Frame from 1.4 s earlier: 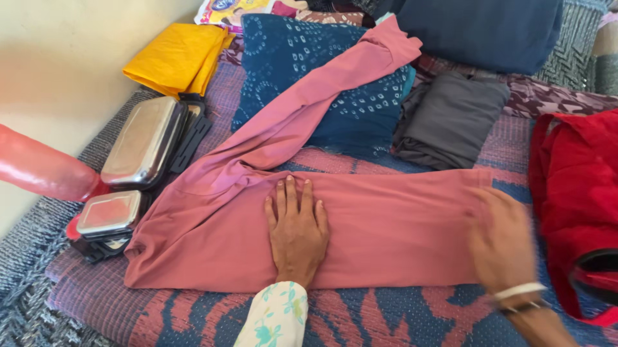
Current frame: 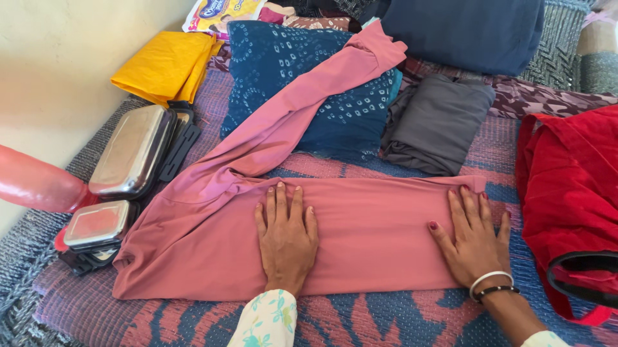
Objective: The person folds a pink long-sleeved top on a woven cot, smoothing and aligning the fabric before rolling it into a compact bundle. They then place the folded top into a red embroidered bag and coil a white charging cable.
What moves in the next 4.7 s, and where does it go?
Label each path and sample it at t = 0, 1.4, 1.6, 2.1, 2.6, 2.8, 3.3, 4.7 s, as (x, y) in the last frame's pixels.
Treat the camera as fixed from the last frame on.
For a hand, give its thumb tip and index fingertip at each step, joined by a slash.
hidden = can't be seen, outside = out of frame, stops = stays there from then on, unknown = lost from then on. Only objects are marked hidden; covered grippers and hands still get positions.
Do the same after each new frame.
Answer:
right hand: (433, 225)/(454, 190) (441, 226)/(460, 192) (441, 225)/(459, 192) (347, 241)/(350, 200) (402, 245)/(412, 207) (467, 267)/(476, 235) (489, 277)/(494, 257) (434, 224)/(451, 190)

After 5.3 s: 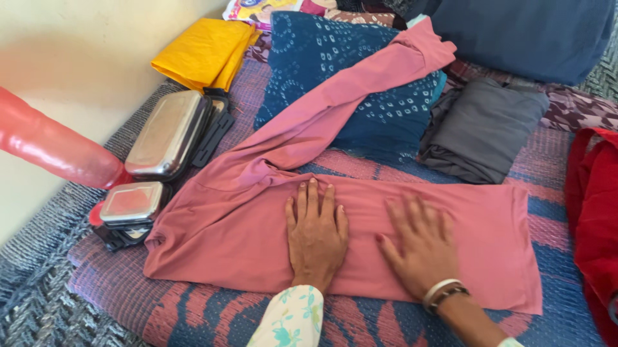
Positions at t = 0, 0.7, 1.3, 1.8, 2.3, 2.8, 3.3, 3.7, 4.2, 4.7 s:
pink long-sleeved top: (314, 217) (310, 215) (319, 213) (317, 212) (314, 202) (281, 193) (293, 190) (301, 191) (322, 213) (342, 225)
left hand: (341, 208)/(328, 185) (342, 207)/(328, 184) (343, 206)/(329, 182) (346, 210)/(330, 184) (274, 239)/(264, 198) (233, 181)/(234, 179) (223, 173)/(222, 172) (220, 175)/(215, 165) (221, 180)/(201, 161) (216, 184)/(209, 175)
right hand: (385, 237)/(399, 197) (450, 223)/(477, 190) (486, 205)/(532, 183) (371, 238)/(368, 199) (391, 224)/(390, 193) (407, 214)/(405, 197) (355, 92)/(342, 72) (384, 111)/(377, 96) (448, 212)/(446, 204) (482, 249)/(475, 238)

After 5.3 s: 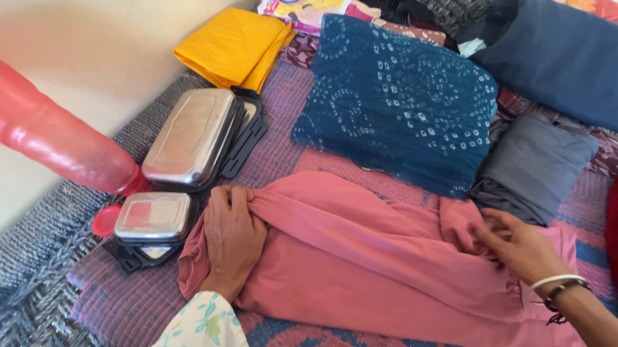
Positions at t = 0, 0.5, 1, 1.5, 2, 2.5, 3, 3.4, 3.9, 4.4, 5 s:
pink long-sleeved top: (381, 262) (384, 262) (380, 259) (380, 260) (380, 262) (380, 263) (383, 261) (385, 262) (383, 261) (393, 268) (408, 273)
left hand: (252, 209)/(248, 196) (254, 209)/(251, 195) (256, 209)/(252, 195) (255, 209)/(252, 195) (255, 210)/(252, 196) (255, 210)/(251, 196) (258, 209)/(254, 195) (258, 207)/(255, 195) (258, 208)/(253, 194) (257, 210)/(252, 197) (263, 201)/(255, 183)
right hand: (490, 228)/(490, 216) (578, 268)/(597, 266) (517, 275)/(523, 261) (494, 322)/(495, 307) (517, 304)/(520, 285) (538, 285)/(538, 266) (533, 293)/(536, 280) (540, 299)/(543, 280) (539, 264)/(541, 248) (481, 294)/(499, 249) (507, 298)/(531, 256)

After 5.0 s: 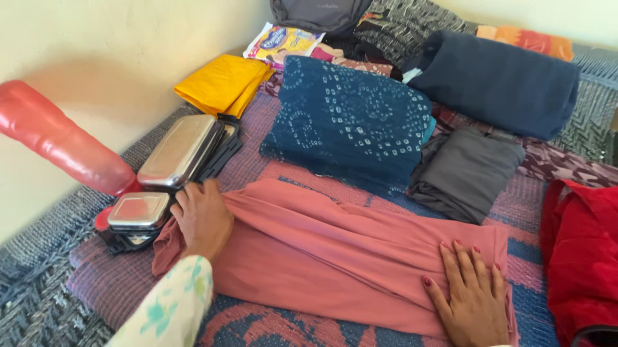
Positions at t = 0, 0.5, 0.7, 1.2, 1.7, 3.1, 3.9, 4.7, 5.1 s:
pink long-sleeved top: (338, 258) (341, 264) (342, 261) (343, 262) (341, 263) (336, 275) (347, 261) (343, 260) (341, 261)
left hand: (223, 198)/(218, 185) (278, 222)/(253, 194) (270, 221)/(236, 197) (267, 193)/(265, 169) (246, 193)/(252, 186) (247, 224)/(238, 216) (303, 220)/(275, 196) (278, 228)/(238, 208) (276, 226)/(237, 208)
right hand: (427, 283)/(446, 245) (423, 284)/(441, 248) (444, 281)/(464, 246) (457, 259)/(462, 224) (500, 272)/(493, 253) (507, 307)/(502, 300) (391, 267)/(399, 233) (438, 276)/(470, 246) (439, 278)/(472, 251)

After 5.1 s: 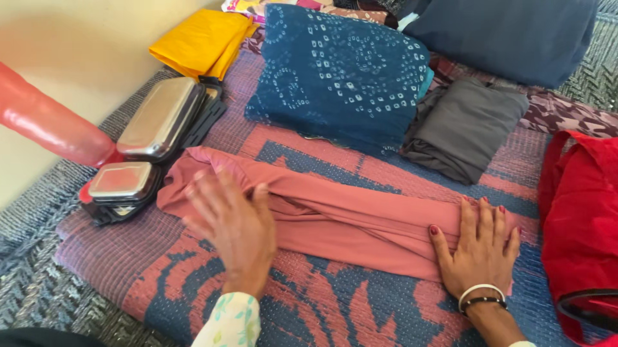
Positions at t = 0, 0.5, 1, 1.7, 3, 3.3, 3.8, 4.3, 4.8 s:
pink long-sleeved top: (333, 220) (335, 222) (334, 222) (336, 222) (311, 216) (300, 211) (299, 214) (322, 218) (322, 228)
left hand: (262, 188)/(221, 173) (294, 190)/(260, 168) (290, 198)/(251, 173) (300, 178)/(266, 151) (410, 243)/(375, 211) (330, 238)/(301, 206) (416, 239)/(392, 193) (419, 294)/(404, 217) (368, 242)/(357, 221)
right hand: (435, 231)/(469, 201) (435, 232)/(467, 202) (436, 231)/(470, 202) (434, 231)/(466, 200) (467, 215)/(455, 191) (417, 236)/(428, 213) (417, 231)/(418, 224) (426, 225)/(419, 222) (409, 227)/(411, 204)

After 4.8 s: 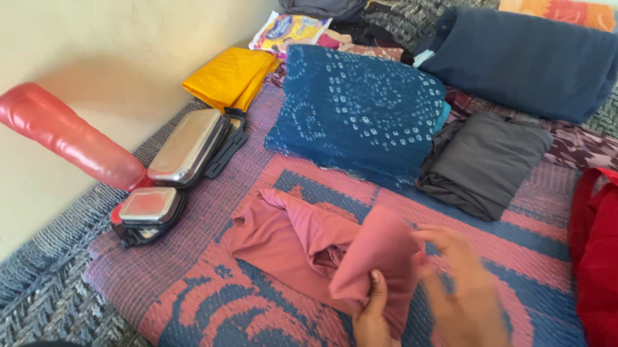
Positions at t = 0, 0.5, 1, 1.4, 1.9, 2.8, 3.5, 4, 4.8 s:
pink long-sleeved top: (333, 258) (324, 253) (322, 253) (391, 271) (393, 283) (424, 287) (423, 285) (427, 250) (481, 112)
left hand: (380, 275)/(370, 252) (343, 278)/(341, 264) (346, 260)/(338, 253) (303, 210)/(271, 208) (297, 198)/(290, 188) (405, 251)/(393, 215) (361, 257)/(322, 228) (392, 237)/(374, 235) (445, 117)/(448, 120)
right hand: (421, 263)/(424, 240) (351, 277)/(356, 229) (410, 260)/(407, 227) (543, 283)/(536, 266) (512, 316)/(498, 302) (515, 291)/(489, 285) (517, 284)/(487, 279) (534, 267)/(513, 251) (543, 94)/(563, 63)

